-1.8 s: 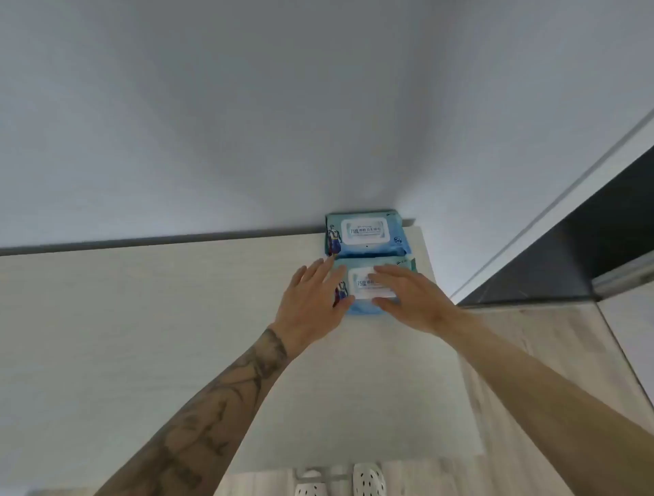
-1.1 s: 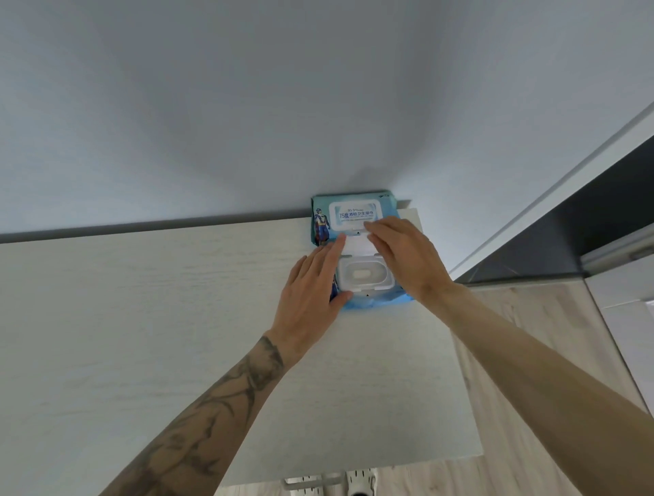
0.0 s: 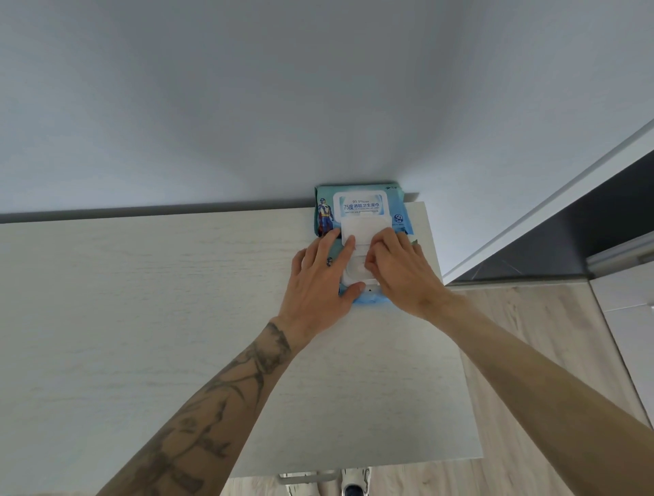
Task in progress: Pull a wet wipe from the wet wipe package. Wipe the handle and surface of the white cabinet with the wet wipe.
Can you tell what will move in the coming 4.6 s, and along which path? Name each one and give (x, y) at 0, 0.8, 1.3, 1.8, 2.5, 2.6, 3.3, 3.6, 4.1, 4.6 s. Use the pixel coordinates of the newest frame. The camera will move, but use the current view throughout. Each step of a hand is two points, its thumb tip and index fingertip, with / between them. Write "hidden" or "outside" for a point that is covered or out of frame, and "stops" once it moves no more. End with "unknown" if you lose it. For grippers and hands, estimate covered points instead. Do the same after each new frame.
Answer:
white wet wipe: hidden (366, 267) (380, 238) (400, 234) (383, 263) (376, 276) outside outside outside (316, 467)
left hand: (361, 282)/(346, 235) (362, 281)/(346, 233) (361, 282)/(344, 234) (354, 254)/(347, 246) (354, 286)/(341, 271) (335, 304)/(330, 290) outside/(222, 483) outside/(223, 460) (237, 454)/(224, 441) (229, 452)/(205, 455)
right hand: (370, 259)/(374, 253) (377, 271)/(376, 264) (400, 226)/(401, 222) (434, 215)/(432, 209) (408, 247)/(413, 245) (400, 256)/(406, 253) outside outside outside (344, 476)/(332, 470)

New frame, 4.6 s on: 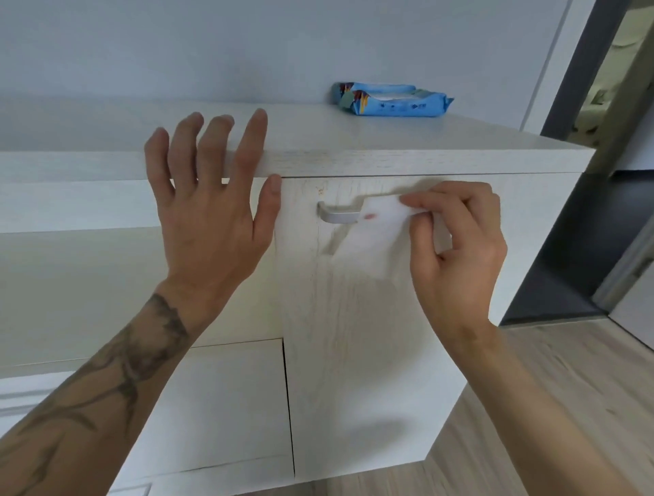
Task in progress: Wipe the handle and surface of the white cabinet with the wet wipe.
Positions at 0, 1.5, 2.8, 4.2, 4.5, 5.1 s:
white wet wipe: (381, 235) (346, 240) (397, 232) (303, 231) (304, 240) (307, 237)
left hand: (258, 169)/(234, 112) (257, 166)/(237, 123) (260, 167)/(239, 129) (262, 167)/(242, 134) stops
right hand: (428, 214)/(409, 203) (361, 214)/(361, 202) (427, 199)/(423, 190) (323, 197)/(324, 206) (322, 200)/(325, 205) (323, 206)/(325, 206)

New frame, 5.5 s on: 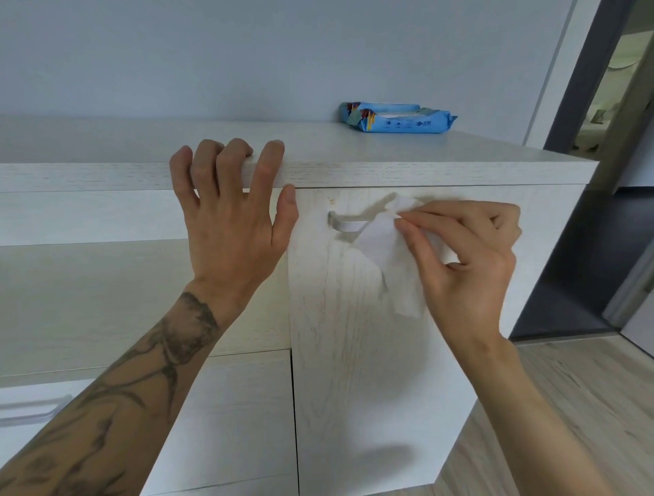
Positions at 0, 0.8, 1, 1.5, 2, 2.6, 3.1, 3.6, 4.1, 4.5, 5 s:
white wet wipe: (392, 251) (415, 254) (418, 255) (415, 257) (424, 253) (426, 249) (316, 211) (413, 233) (328, 290) (168, 363) (38, 426)
left hand: (273, 180)/(257, 147) (270, 177)/(250, 142) (270, 177)/(250, 142) (270, 176)/(250, 143) (272, 177)/(252, 145) (271, 177)/(251, 145) (273, 179)/(254, 146) (274, 179)/(254, 147) (224, 238)/(215, 183) (54, 349)/(61, 294) outside
right hand: (409, 223)/(409, 218) (430, 230)/(429, 212) (432, 233)/(427, 219) (429, 232)/(429, 218) (446, 227)/(447, 212) (434, 230)/(431, 217) (327, 223)/(319, 216) (428, 222)/(426, 216) (344, 273)/(345, 270) (175, 344)/(172, 339) (50, 403)/(43, 404)

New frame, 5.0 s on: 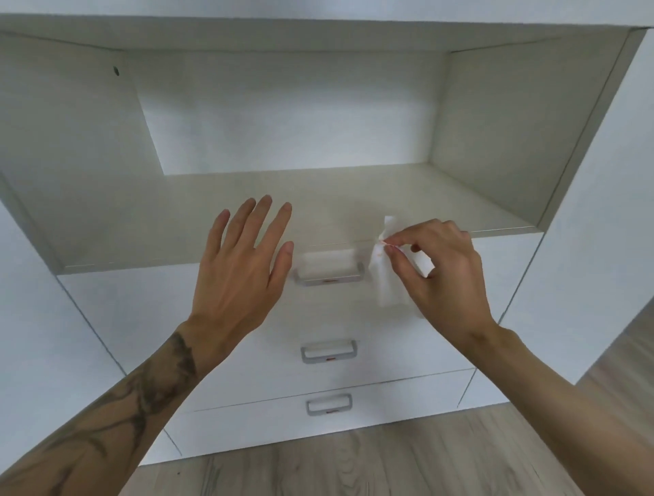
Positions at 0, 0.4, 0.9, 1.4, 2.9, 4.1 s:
white wet wipe: (387, 268) (345, 277) (326, 293) (336, 297) (301, 296) (324, 296)
left hand: (284, 240)/(278, 204) (255, 258)/(247, 228) (255, 259)/(242, 228) (254, 259)/(242, 230) stops
right hand: (395, 249)/(393, 247) (356, 274)/(350, 265) (332, 279)/(333, 271) (343, 277)/(345, 272) (304, 277)/(306, 275) (333, 279)/(333, 271)

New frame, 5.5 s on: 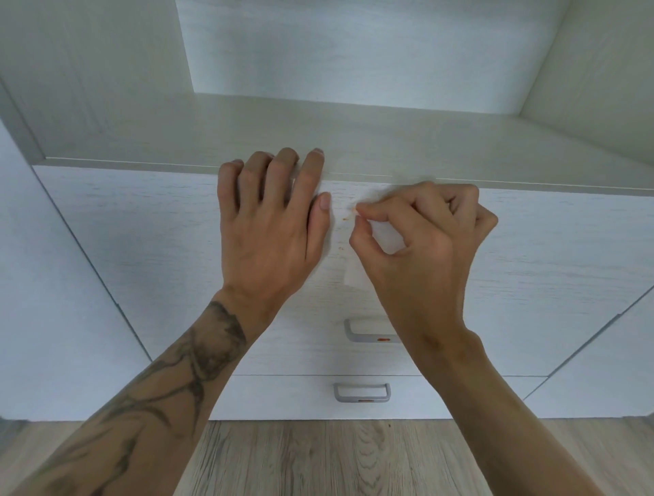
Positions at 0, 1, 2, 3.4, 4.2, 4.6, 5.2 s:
white wet wipe: (360, 251) (428, 255) (461, 244) (409, 344) (384, 330) (382, 331) (356, 327)
left hand: (309, 187)/(296, 153) (308, 186)/(295, 153) (304, 188)/(291, 154) (303, 311)/(296, 274) (310, 307)/(299, 277) stops
right hand: (371, 209)/(369, 216) (455, 230)/(457, 226) (475, 238)/(471, 219) (410, 349)/(408, 332) (383, 340)/(382, 332) (380, 340)/(380, 332) (356, 337)/(357, 331)

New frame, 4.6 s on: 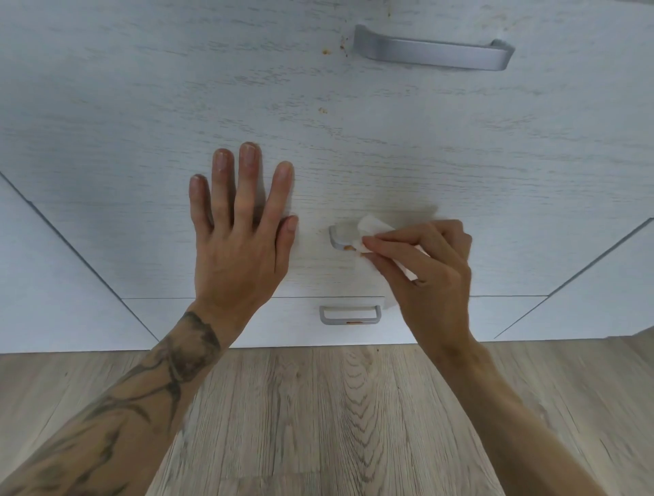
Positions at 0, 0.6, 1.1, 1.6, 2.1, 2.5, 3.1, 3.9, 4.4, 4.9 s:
white wet wipe: (375, 238) (344, 234) (348, 232) (357, 240) (399, 238) (385, 249) (387, 247) (343, 253) (346, 255) (343, 247)
right hand: (372, 248)/(373, 239) (343, 245)/(345, 238) (342, 244)/(345, 237) (360, 242)/(356, 237) (397, 250)/(396, 242) (393, 249)/(395, 241) (394, 256)/(395, 243) (333, 231)/(332, 239) stops

